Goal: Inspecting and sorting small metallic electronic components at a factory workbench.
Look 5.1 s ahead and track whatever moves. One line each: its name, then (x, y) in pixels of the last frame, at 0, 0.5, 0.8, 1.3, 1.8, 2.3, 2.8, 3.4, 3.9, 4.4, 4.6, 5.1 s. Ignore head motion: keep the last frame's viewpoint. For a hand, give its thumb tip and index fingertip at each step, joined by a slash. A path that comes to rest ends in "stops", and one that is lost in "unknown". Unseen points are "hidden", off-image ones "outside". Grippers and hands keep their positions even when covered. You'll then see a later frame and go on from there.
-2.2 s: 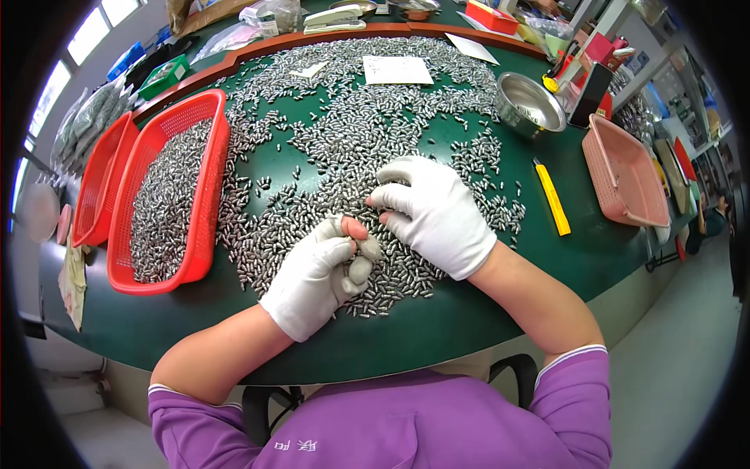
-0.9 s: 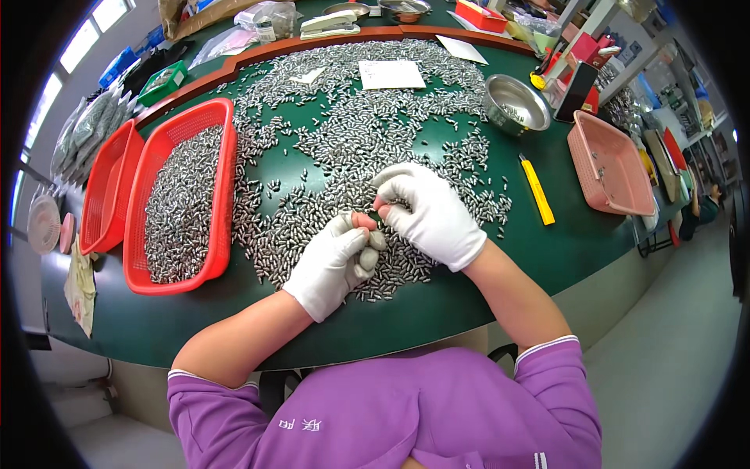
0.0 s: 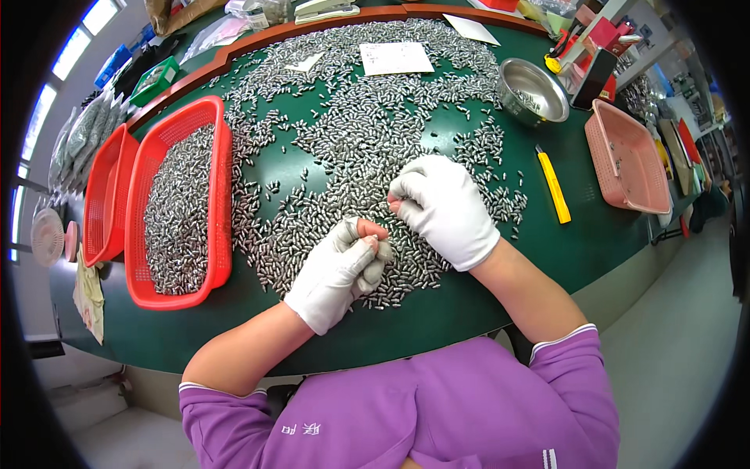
handful of small metal components: (370, 250) (370, 248) (371, 246) (371, 249) (370, 252) (371, 249) (369, 245) (357, 245) (333, 298) (370, 339) (386, 322) (386, 294)
left hand: (376, 235)/(380, 235) (376, 238)/(380, 239) (375, 232)/(381, 240) (376, 236)/(379, 242) (378, 242)/(378, 244) (375, 235)/(376, 246) (375, 244)/(375, 236) (353, 227)/(360, 228) (327, 281)/(336, 271) (359, 325)/(374, 313) (378, 309)/(393, 292) (390, 284)/(390, 275)
right hand: (398, 208)/(401, 201) (385, 239)/(372, 219) (412, 208)/(413, 195) (389, 241)/(389, 228) (387, 247)/(389, 237) (426, 170)/(431, 168) (440, 163)/(448, 141) (408, 198)/(414, 195) (398, 169)/(404, 163) (375, 171)/(371, 155) (383, 257)/(377, 245) (399, 283)/(381, 280)

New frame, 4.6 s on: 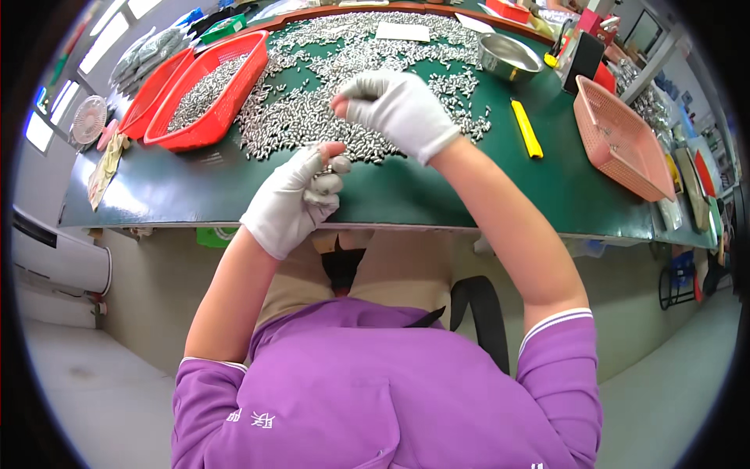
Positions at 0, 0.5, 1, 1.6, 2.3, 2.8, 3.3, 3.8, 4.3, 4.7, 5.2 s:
handful of small metal components: (322, 172) (333, 153) (324, 150) (326, 149) (326, 148) (329, 150) (327, 154) (321, 152) (325, 158) stops
left hand: (316, 145)/(336, 146) (337, 139)/(342, 139) (326, 136)/(339, 142) (330, 139)/(339, 141) (328, 139)/(338, 138) (340, 139)/(345, 144) (330, 144)/(343, 150) (328, 143)/(343, 145) (333, 149)/(350, 154) (337, 151)/(350, 155) (339, 152)/(346, 158)
right hand: (336, 111)/(336, 105) (345, 140)/(331, 135) (367, 127)/(368, 122) (369, 123)/(371, 118) (361, 138)/(364, 131) (340, 139)/(335, 132) (364, 130)/(358, 114) (355, 131)/(360, 116) (340, 151)/(346, 125) (357, 129)/(352, 103) (375, 129)/(374, 122)

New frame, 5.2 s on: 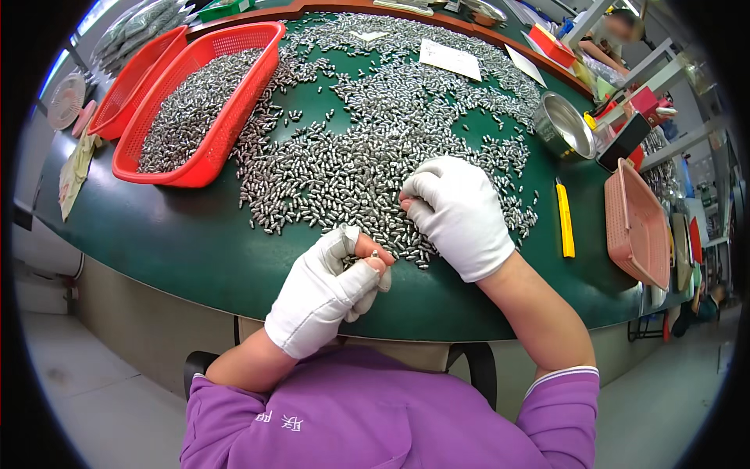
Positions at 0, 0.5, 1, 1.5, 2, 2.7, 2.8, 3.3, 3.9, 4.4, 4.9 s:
handful of small metal components: (362, 259) (359, 253) (358, 253) (359, 249) (355, 244) (353, 242) (351, 243) (352, 242) (354, 240) (376, 218) (370, 190)
left hand: (378, 255)/(383, 259) (376, 250)/(386, 243) (375, 252)/(380, 252) (368, 245)/(376, 250) (358, 240)/(378, 239) (362, 245)/(371, 233) (363, 245)/(370, 233) (356, 238)/(368, 228) (372, 207)/(378, 221) (391, 201)/(404, 224) (385, 189)/(394, 189)
right hand: (411, 203)/(412, 196) (383, 237)/(394, 227) (408, 207)/(410, 195) (402, 218)/(402, 203) (409, 204)/(412, 196) (414, 205)/(417, 197) (412, 210)/(417, 205) (412, 214)/(413, 207) (403, 228)/(407, 221) (407, 180)/(409, 160) (400, 194)/(404, 182)

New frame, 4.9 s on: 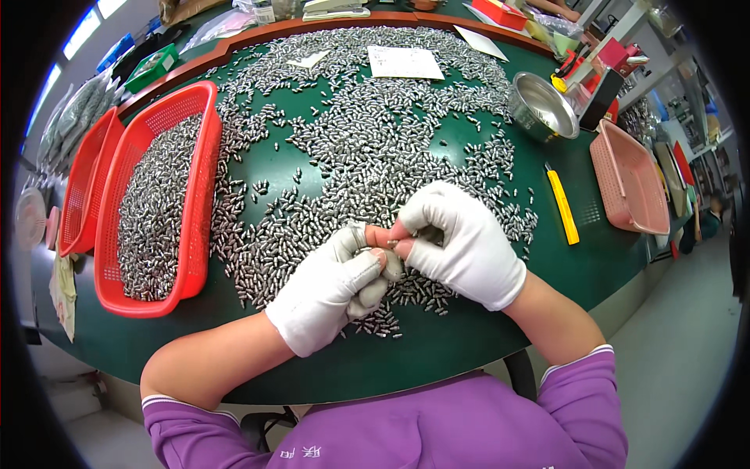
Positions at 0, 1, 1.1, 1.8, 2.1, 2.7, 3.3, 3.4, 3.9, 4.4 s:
left hand: (384, 251)/(391, 242) (381, 256)/(379, 252) (381, 256)/(379, 252) (382, 251)/(381, 251) (381, 252)/(383, 244) (381, 246)/(382, 252) (375, 240)/(381, 251) (374, 239)/(380, 250) (374, 250)/(379, 243) (372, 242)/(376, 243)
right hand: (400, 247)/(400, 234) (394, 258)/(392, 239) (395, 258)/(392, 240) (415, 216)/(417, 203) (404, 229)/(411, 220) (419, 218)/(417, 200) (432, 208)/(434, 199) (430, 209)/(433, 199) (433, 208)/(440, 199) (428, 212)/(433, 203)

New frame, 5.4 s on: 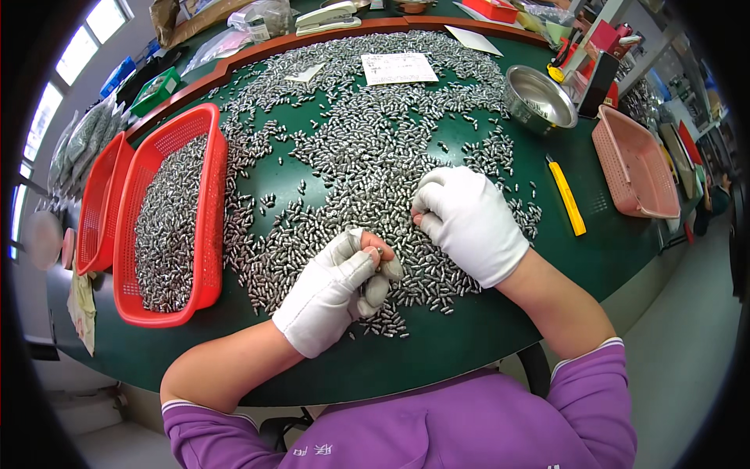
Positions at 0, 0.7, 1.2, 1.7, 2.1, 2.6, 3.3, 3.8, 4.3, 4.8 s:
yellow utility knife: (566, 196) (566, 196) (566, 196) (566, 196) (566, 196) (556, 189) (540, 179) (447, 228) (465, 174) (519, 278)
handful of small metal components: (371, 263) (366, 261) (371, 261) (364, 259) (360, 260) (366, 259) (366, 257) (366, 258) (340, 241) (157, 211)
small silver metal component: hidden hidden hidden (386, 255) (382, 255) (374, 248) (382, 249) (375, 249) (350, 229) hidden
left hand: (376, 244)/(380, 253) (381, 254)/(383, 254) (376, 246)/(383, 253) (381, 255)/(381, 255) (380, 258)/(375, 256) (373, 246)/(374, 252) (382, 248)/(379, 249) (373, 248)/(374, 250) (338, 217)/(349, 223) (164, 205)/(160, 201)
right hand: (420, 221)/(422, 209) (395, 249)/(385, 232) (415, 220)/(420, 212) (393, 257)/(398, 244) (395, 257)/(408, 252) (485, 164)/(499, 148) (535, 175)/(535, 150) (435, 245)/(420, 203) (445, 191)/(442, 134) (500, 295)/(505, 237)

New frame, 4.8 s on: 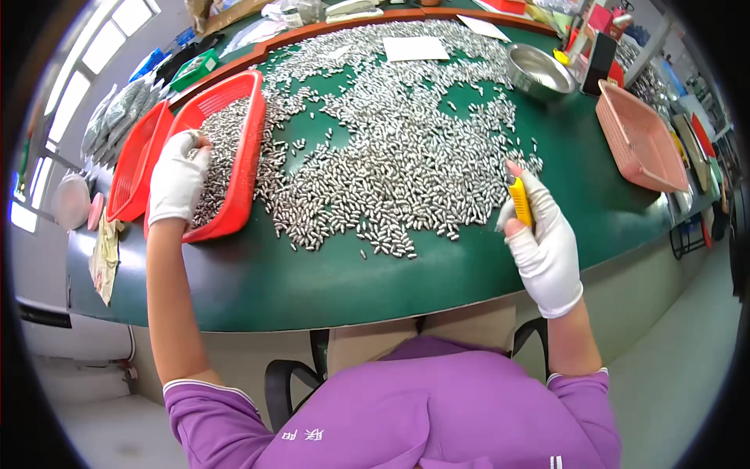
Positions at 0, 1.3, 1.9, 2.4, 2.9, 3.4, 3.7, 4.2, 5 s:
yellow utility knife: (520, 203) (407, 305) (406, 310) (434, 279) (568, 152) (582, 170) stops
small silver metal component: hidden (382, 286) (383, 284) (386, 283) (338, 304) hidden hidden hidden hidden
left hand: (204, 147)/(201, 145) (373, 291)/(370, 291) (376, 289)/(363, 297) (375, 287)/(369, 289) (295, 232)/(300, 234) (267, 236)/(265, 221) (307, 171)/(318, 162) (339, 141)/(361, 157) (341, 138)/(386, 177)
right hand: (504, 222)/(506, 169) (422, 335)/(412, 279) (421, 332)/(409, 280) (448, 292)/(436, 233) (557, 164)/(559, 136) (339, 307)/(348, 304) (370, 206)/(376, 196) (369, 184)/(366, 166) (375, 195)/(376, 176)

